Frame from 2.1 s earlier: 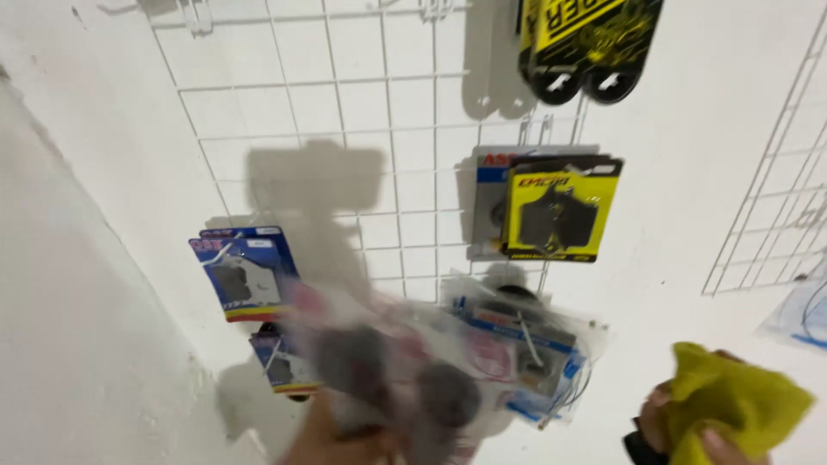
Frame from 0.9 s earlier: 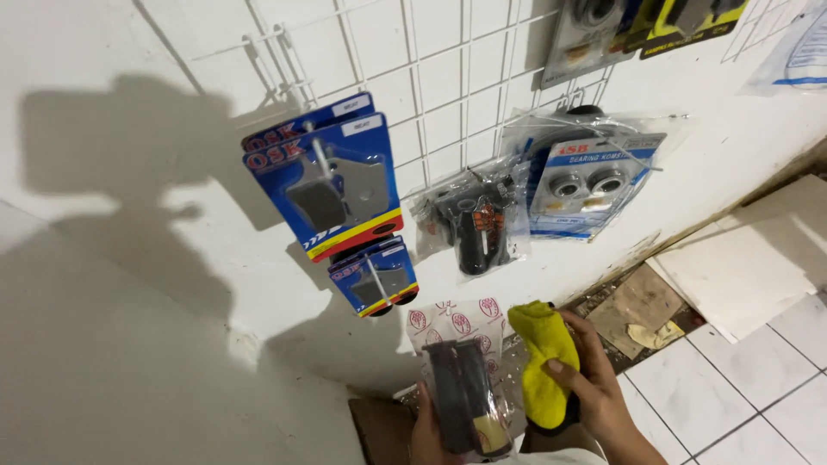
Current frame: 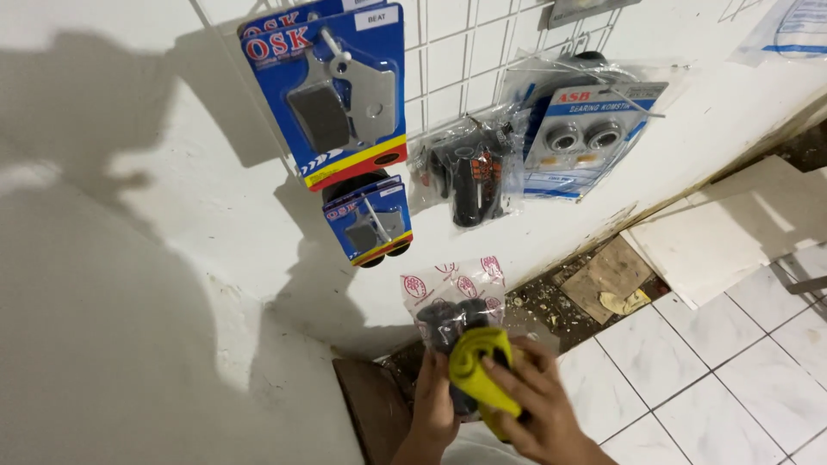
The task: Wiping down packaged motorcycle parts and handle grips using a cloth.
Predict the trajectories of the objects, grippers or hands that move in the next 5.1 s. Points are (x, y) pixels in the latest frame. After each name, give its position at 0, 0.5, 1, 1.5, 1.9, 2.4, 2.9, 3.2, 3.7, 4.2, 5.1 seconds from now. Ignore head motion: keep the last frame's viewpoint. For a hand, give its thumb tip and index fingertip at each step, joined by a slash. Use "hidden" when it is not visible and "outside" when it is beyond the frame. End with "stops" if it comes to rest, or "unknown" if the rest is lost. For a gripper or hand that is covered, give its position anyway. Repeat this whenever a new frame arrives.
black handle grips in clear plastic bag: (454, 333) (471, 343) (468, 346) (459, 336) (445, 336) (437, 330) (441, 334) (457, 354) (461, 361) (459, 348) (450, 348)
yellow cloth: (486, 375) (510, 339) (502, 345) (492, 361) (472, 403) (478, 392) (479, 391) (496, 357) (496, 377) (480, 407) (475, 393)
left hand: (437, 351)/(454, 332) (465, 361)/(473, 338) (465, 358)/(470, 330) (468, 363)/(453, 323) (448, 352)/(438, 323) (438, 344)/(436, 327) (445, 351)/(437, 324) (460, 365)/(448, 330) (468, 368)/(459, 331) (457, 363)/(451, 330) (451, 367)/(443, 330)
right hand: (511, 404)/(506, 357) (518, 367)/(515, 331) (514, 375)/(502, 340) (512, 387)/(494, 354) (495, 418)/(478, 393) (506, 415)/(482, 384) (510, 407)/(489, 378) (506, 391)/(497, 360) (509, 412)/(495, 380) (506, 433)/(488, 412) (508, 416)/(495, 387)

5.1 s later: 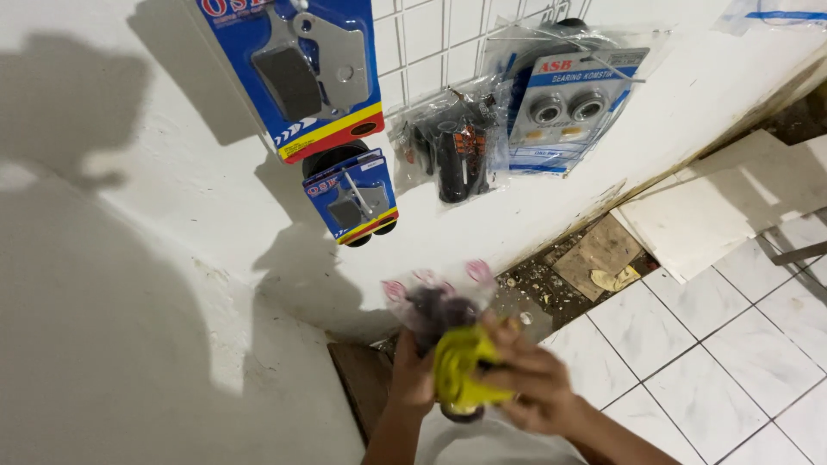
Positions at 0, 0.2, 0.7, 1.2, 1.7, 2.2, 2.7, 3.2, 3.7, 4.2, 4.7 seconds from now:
black handle grips in clear plastic bag: (443, 329) (431, 323) (420, 312) (418, 314) (423, 315) (451, 342) (451, 338) (439, 318) (429, 315) (427, 315) (436, 316)
yellow cloth: (468, 369) (457, 390) (458, 387) (455, 383) (456, 368) (488, 323) (485, 320) (458, 360) (455, 375) (454, 378) (465, 360)
left hand: (445, 347)/(436, 312) (435, 338)/(426, 303) (426, 325)/(414, 292) (424, 328)/(413, 300) (431, 331)/(424, 307) (452, 347)/(442, 306) (450, 341)/(441, 305) (443, 331)/(422, 295) (436, 330)/(413, 298) (433, 325)/(411, 297) (444, 328)/(420, 299)
right hand: (501, 391)/(488, 363) (478, 409)/(467, 394) (478, 411)/(465, 388) (476, 402)/(463, 388) (488, 378)/(475, 360) (514, 344)/(501, 319) (501, 355)/(487, 331) (479, 385)/(465, 365) (476, 393)/(461, 386) (470, 402)/(455, 373) (481, 382)/(477, 353)

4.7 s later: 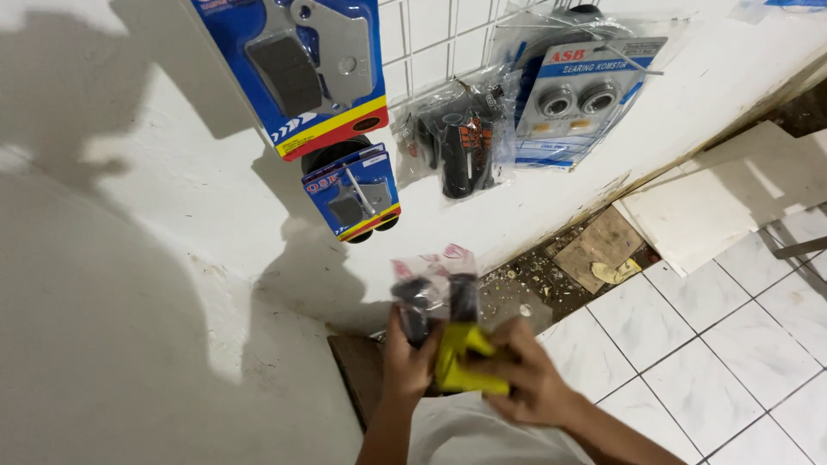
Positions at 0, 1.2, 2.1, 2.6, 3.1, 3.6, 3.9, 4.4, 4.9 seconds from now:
black handle grips in clear plastic bag: (437, 314) (432, 312) (455, 336) (462, 340) (460, 339) (429, 305) (447, 317) (461, 331) (462, 336)
yellow cloth: (468, 360) (478, 363) (502, 314) (514, 318) (509, 320) (512, 345) (527, 335) (489, 333) (491, 314)
left hand: (445, 327)/(420, 297) (442, 321)/(425, 294) (461, 340)/(460, 314) (464, 343)/(457, 318) (460, 341)/(452, 308) (422, 308)/(417, 294) (417, 316)/(443, 306) (422, 319)/(470, 311) (423, 316)/(475, 310)
right hand: (484, 382)/(479, 353) (499, 382)/(486, 355) (511, 349)/(508, 321) (517, 351)/(516, 322) (515, 353)/(510, 327) (525, 371)/(510, 349) (557, 353)/(543, 322) (513, 353)/(501, 324) (511, 345)/(497, 310)

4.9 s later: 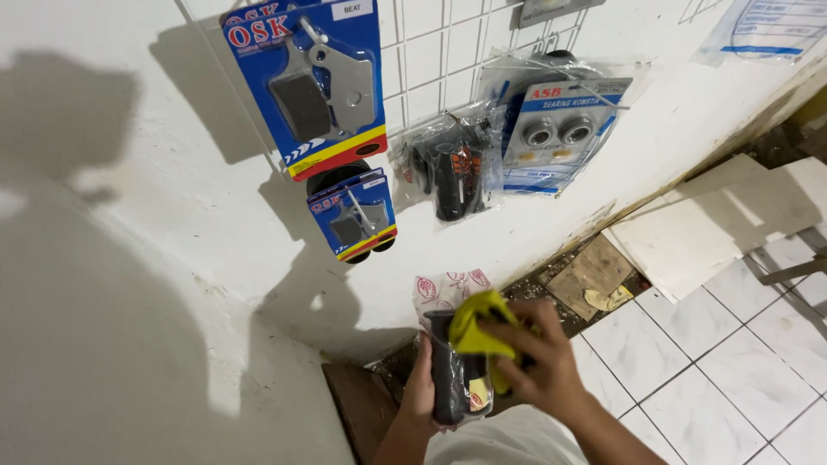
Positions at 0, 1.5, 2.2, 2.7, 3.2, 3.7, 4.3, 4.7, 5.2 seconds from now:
black handle grips in clear plastic bag: (457, 355) (452, 354) (454, 369) (455, 368) (435, 348) (432, 344) (428, 348) (419, 346) (417, 343)
yellow cloth: (485, 331) (470, 370) (470, 341) (472, 340) (477, 361) (479, 392) (469, 379) (473, 414) (463, 391)
left hand: (420, 336)/(469, 330) (428, 343)/(456, 338) (429, 346)/(461, 336) (441, 347)/(454, 330) (429, 341)/(406, 305) (433, 345)/(429, 321) (422, 346)/(426, 327) (425, 362)/(417, 339) (412, 345)/(422, 330)
right hand: (504, 362)/(490, 326) (492, 409)/(464, 385) (486, 369)/(473, 338) (486, 372)/(470, 342) (491, 388)/(473, 363) (501, 413)/(476, 392) (493, 402)/(467, 388) (491, 413)/(473, 400) (486, 395)/(469, 380)

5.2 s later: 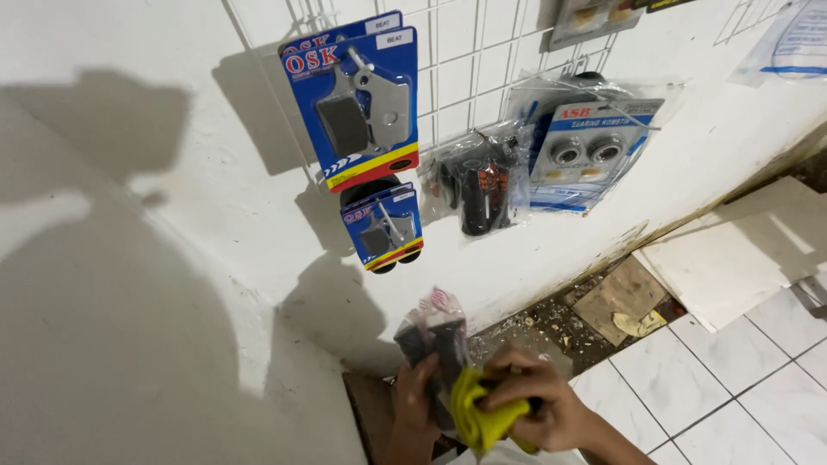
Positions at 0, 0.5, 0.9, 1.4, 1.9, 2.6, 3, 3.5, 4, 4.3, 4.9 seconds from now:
black handle grips in clear plastic bag: (438, 359) (455, 386) (454, 382) (454, 375) (437, 370) (451, 373) (426, 355) (435, 356) (458, 371) (446, 348) (458, 351)
yellow cloth: (485, 409) (494, 394) (484, 400) (486, 419) (484, 440) (498, 398) (489, 411) (483, 353) (485, 337) (471, 407) (474, 416)
left hand: (433, 360)/(443, 346) (455, 373)/(459, 347) (458, 370)/(460, 347) (454, 366)/(458, 343) (439, 363)/(434, 339) (459, 372)/(451, 354) (434, 355)/(430, 340) (414, 364)/(423, 331) (438, 369)/(443, 346) (418, 352)/(433, 332) (432, 365)/(450, 337)
right hand: (508, 415)/(491, 398) (512, 398)/(501, 374) (500, 429)/(483, 404) (505, 448)/(488, 427) (504, 458)/(484, 441) (513, 423)/(499, 404) (511, 415)/(493, 398) (503, 362)/(484, 341) (501, 356)/(486, 329) (490, 425)/(478, 415) (489, 439)/(479, 417)

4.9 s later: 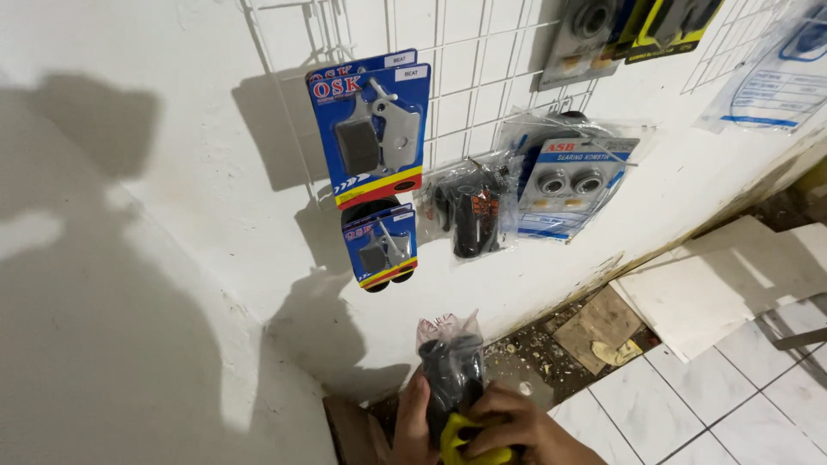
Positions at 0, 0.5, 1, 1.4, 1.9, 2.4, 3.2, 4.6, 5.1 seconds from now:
black handle grips in clear plastic bag: (452, 375) (460, 380) (479, 382) (457, 380) (462, 405) (461, 397) (437, 370) (432, 369) (446, 377)
yellow cloth: (469, 442) (485, 447) (492, 440) (473, 437) (482, 391) (485, 369) (455, 420) (469, 434) (473, 415)
left hand: (426, 389)/(444, 360) (433, 383)/(445, 350) (434, 372)/(488, 374) (417, 373)/(466, 369) (427, 378)/(467, 375) (429, 368)/(468, 363) (408, 368)/(446, 358) (396, 361)/(440, 351) (412, 370)/(454, 355)
right hand: outside/(473, 443) (502, 464)/(485, 446) outside/(494, 433) (499, 449)/(486, 417) (500, 412)/(492, 379) (492, 399)/(485, 368) (470, 434)/(472, 398) (480, 453)/(479, 417) (486, 428)/(491, 394)

